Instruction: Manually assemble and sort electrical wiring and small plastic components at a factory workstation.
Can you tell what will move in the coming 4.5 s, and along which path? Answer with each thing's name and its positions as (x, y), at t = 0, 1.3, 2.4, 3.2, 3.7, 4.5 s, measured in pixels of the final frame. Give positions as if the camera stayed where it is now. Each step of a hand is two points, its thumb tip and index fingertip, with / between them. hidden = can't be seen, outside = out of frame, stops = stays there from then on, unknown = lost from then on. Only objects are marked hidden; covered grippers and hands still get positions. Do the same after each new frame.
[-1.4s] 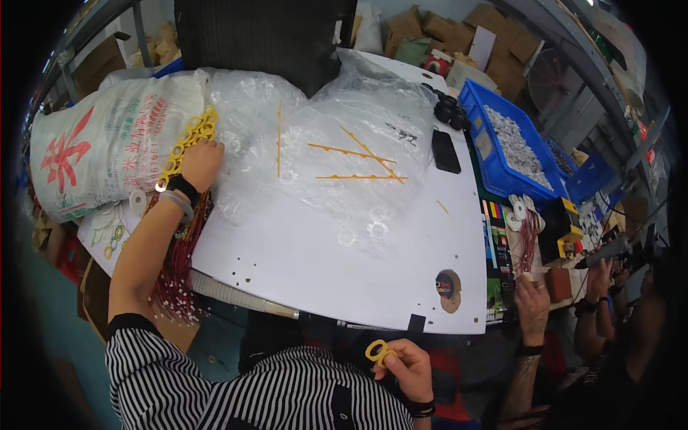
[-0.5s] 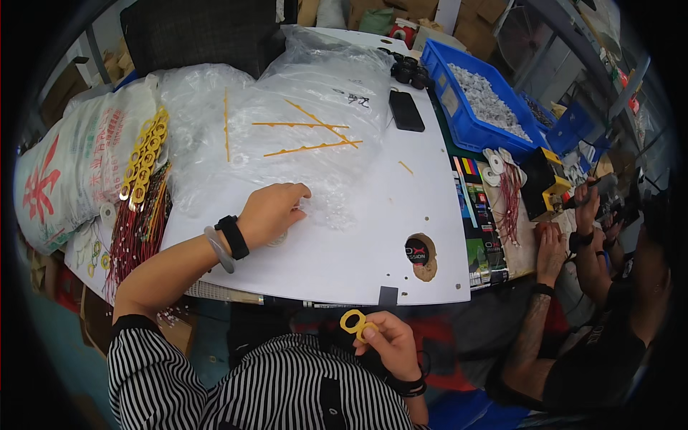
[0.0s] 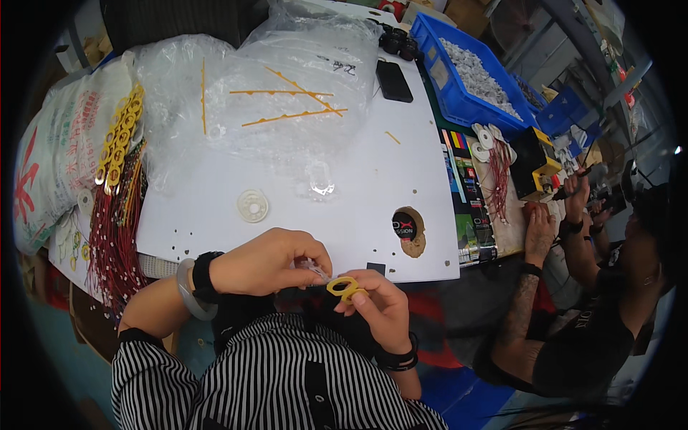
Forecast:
yellow ring circuit board with wire: (342, 286) (337, 278) (320, 286) stops
clear plastic lens ring: (316, 270) (316, 274) (318, 285) hidden hidden hidden
white round plastic housing: (253, 205) (253, 205) (253, 205) (251, 208) (254, 225) (307, 271)
left hand: (318, 275)/(329, 265) (307, 259)/(321, 256) (314, 282)/(325, 272) (252, 222)/(250, 192) (243, 232)/(245, 207) (296, 260)/(312, 252)
right hand: (357, 294)/(348, 281) (353, 292)/(350, 280) (336, 289)/(331, 274) (331, 292)/(329, 281) stops

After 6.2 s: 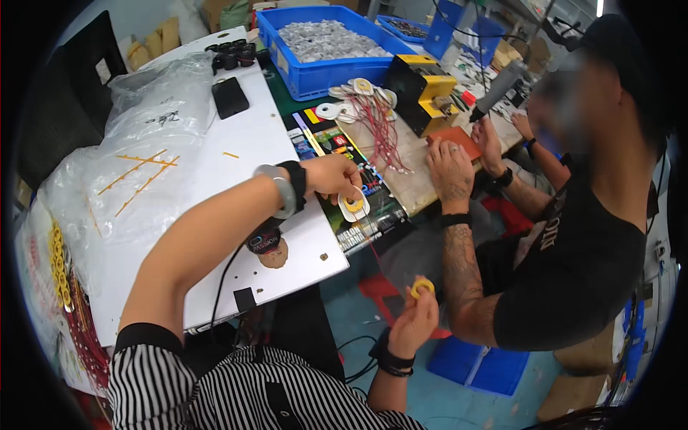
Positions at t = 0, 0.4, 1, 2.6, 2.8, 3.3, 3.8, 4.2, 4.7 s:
yellow ring circuit board with wire: (354, 203) (346, 201) (331, 198) (331, 198) (331, 198) hidden hidden hidden hidden
yellow ring circuit board with wire: (423, 288) (415, 342) (268, 326) (211, 326) (210, 326) (207, 327) (205, 325) (233, 308) (234, 296)
white round plastic housing: (354, 206) (347, 203) (336, 197) (336, 197) (336, 197) (336, 197) hidden hidden hidden
large bundle of yellow rings with red wires: (69, 292) (69, 292) (69, 292) (69, 292) (69, 292) (69, 292) (69, 292) (69, 292) (83, 302)
left hand: (359, 199)/(355, 199) (359, 187)/(348, 176) (120, 233)/(118, 224) (191, 323)/(202, 311) (190, 325)/(201, 314) (193, 331)/(200, 314) (192, 330)/(195, 314) (123, 287)/(125, 265) (77, 258)/(59, 246)
right hand: (428, 297)/(421, 289) (417, 351)/(405, 341) (272, 327)/(269, 321) (224, 329)/(221, 307) (220, 328)/(218, 309) (219, 330)/(214, 313) (217, 329)/(213, 315) (239, 309)/(236, 297) (240, 300)/(236, 293)

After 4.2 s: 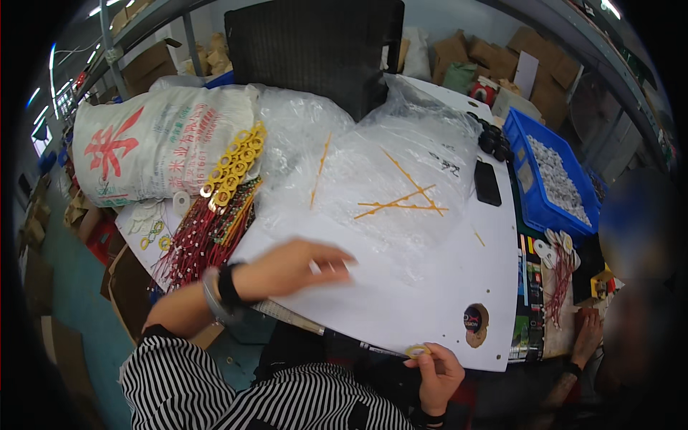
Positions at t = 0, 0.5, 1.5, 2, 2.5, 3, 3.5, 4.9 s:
yellow ring circuit board with wire: (417, 350) (428, 344) (421, 344) (421, 349) (376, 348) (386, 345) (394, 351) hidden
large bundle of yellow rings with red wires: (215, 206) (222, 213) (231, 237) (231, 237) (231, 237) (231, 237) (231, 237) (218, 230)
white round plastic housing: hidden hidden hidden (232, 135) (382, 326) (388, 333) (411, 345) (503, 311)
left hand: (338, 271)/(348, 253) (248, 177)/(234, 148) (261, 158)/(254, 149) (233, 146)/(237, 133) (366, 332)/(376, 306) (369, 337)/(384, 324) (388, 353)/(400, 336) (259, 240)/(259, 219)
right hand: (423, 355)/(426, 344) (433, 350)/(429, 342) (428, 349)/(432, 339) (425, 353)/(429, 342) (385, 352)/(382, 336) (392, 352)/(398, 338) (400, 358)/(407, 343) (341, 335)/(341, 310)

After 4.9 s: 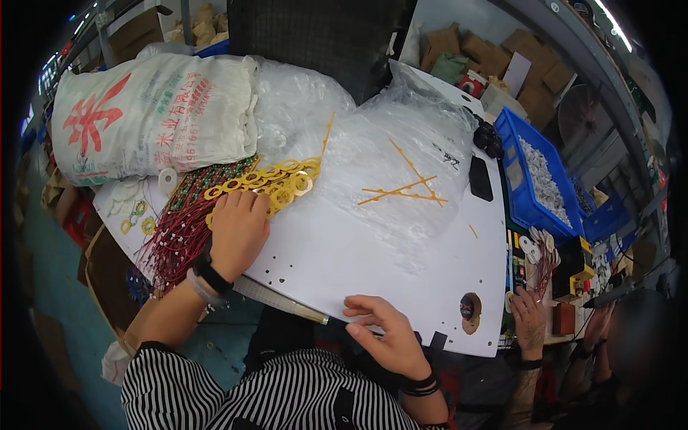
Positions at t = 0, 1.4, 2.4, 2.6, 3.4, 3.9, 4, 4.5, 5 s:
yellow ring circuit board with wire: hidden (436, 352) (395, 327) (388, 323) (391, 323) (386, 325) (383, 326) (382, 329) (377, 327)
small bunch of yellow wired rings: hidden (432, 360) (399, 339) hidden hidden hidden hidden hidden hidden
clear plastic lens ring: hidden hidden (395, 292) (395, 309) (391, 317) (386, 320) (384, 323) (383, 329) hidden
left hand: (263, 223)/(265, 200) (412, 251)/(419, 242) (394, 287)/(396, 282) (390, 306)/(397, 295) (379, 324)/(388, 310) (372, 321)/(383, 311) (369, 318)/(381, 311) (373, 321)/(384, 318) (369, 327)/(380, 319)
right hand: (355, 325)/(355, 298) (441, 356)/(432, 349) (402, 332)/(402, 317) (395, 329)/(398, 312) (394, 331)/(392, 315) (389, 332)/(389, 317) (388, 333)/(389, 316) (388, 335)/(390, 320) (383, 336)/(386, 322)

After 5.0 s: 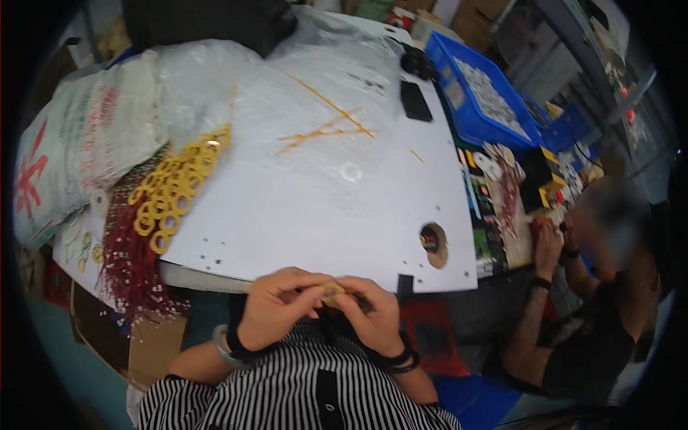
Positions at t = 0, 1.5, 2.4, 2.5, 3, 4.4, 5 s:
yellow ring circuit board with wire: (331, 290) (322, 292) (348, 287) (354, 286) (352, 288) (342, 315) (353, 292)
small bunch of yellow wired rings: hidden hidden (352, 304) (358, 304) (358, 305) (351, 321) (365, 303)
white round plastic housing: hidden hidden hidden hidden hidden (338, 297) (344, 284)
left hand: (321, 292)/(331, 280) (315, 301)/(323, 286) (103, 170)/(107, 166) (125, 139)/(130, 137) (165, 132)/(159, 129) (346, 276)/(344, 277) (330, 276)/(343, 266)
right hand: (342, 298)/(341, 282) (332, 295)/(330, 288) (356, 284)/(358, 278) (363, 282)/(364, 276) (360, 286)/(361, 278) (350, 320)/(344, 310) (365, 296)/(363, 284)

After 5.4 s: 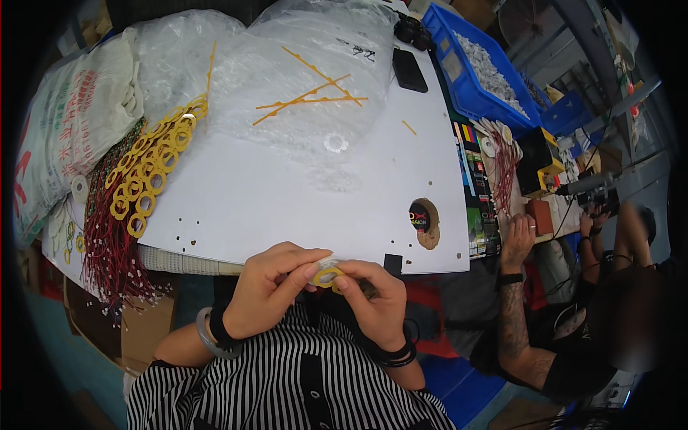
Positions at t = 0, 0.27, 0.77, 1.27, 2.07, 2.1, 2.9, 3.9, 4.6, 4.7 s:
yellow ring circuit board with wire: (327, 276) (330, 281) (334, 279) (339, 271) (479, 205) (478, 201) (476, 197) hidden hidden hidden
small bunch of yellow wired rings: (343, 287) (349, 288) (361, 289) (371, 291) (471, 315) (473, 319) (436, 326) (358, 299) (339, 283) (339, 282)
white round plastic housing: (326, 268) (330, 272) (331, 274) (341, 267) (480, 208) (478, 203) (477, 199) hidden hidden hidden
left hand: (312, 268)/(329, 253) (314, 274)/(329, 257) (324, 285)/(334, 261) (342, 277)/(348, 255) (483, 214)/(478, 205) (485, 209)/(481, 200) (466, 196)/(461, 176) (239, 130)/(239, 120) (321, 266)/(335, 264) (321, 266)/(336, 264)
right hand: (340, 280)/(341, 266) (343, 283)/(349, 268) (343, 285)/(351, 273) (351, 285)/(354, 275) (486, 319)/(482, 305) (490, 328)/(486, 316) (445, 324)/(435, 318) (360, 291)/(351, 286) (340, 281)/(343, 268) (340, 281)/(343, 267)

